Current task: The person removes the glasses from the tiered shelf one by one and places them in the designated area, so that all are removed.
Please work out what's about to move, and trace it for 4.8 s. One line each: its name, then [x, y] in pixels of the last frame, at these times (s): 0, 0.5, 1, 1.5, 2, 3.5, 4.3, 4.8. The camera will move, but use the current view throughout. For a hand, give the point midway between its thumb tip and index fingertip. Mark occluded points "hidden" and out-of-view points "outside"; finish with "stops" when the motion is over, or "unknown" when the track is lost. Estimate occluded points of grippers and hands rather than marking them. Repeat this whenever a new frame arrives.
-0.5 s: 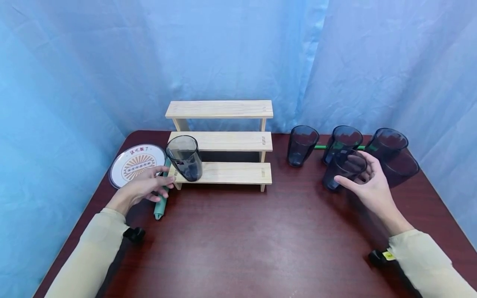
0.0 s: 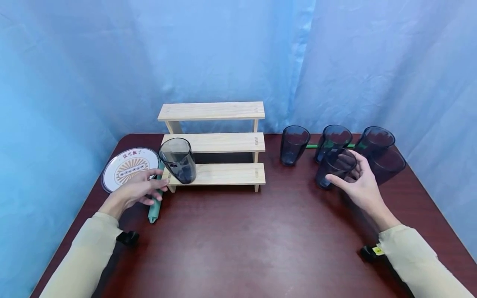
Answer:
smoky gray glass: [178, 161] [178, 161] [178, 161] [178, 161] [178, 161] [179, 161] [212, 155] [267, 153]
right hand: [342, 162] [342, 161] [334, 149] [278, 143] [225, 145] [183, 153] [219, 147] [274, 147]

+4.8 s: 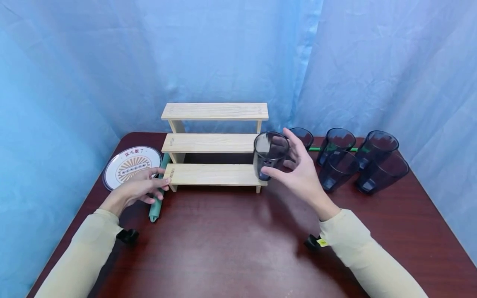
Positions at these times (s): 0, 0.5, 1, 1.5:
smoky gray glass: [270, 155] [289, 166] [294, 169] [294, 169]
right hand: [278, 149] [297, 160] [301, 163] [300, 164]

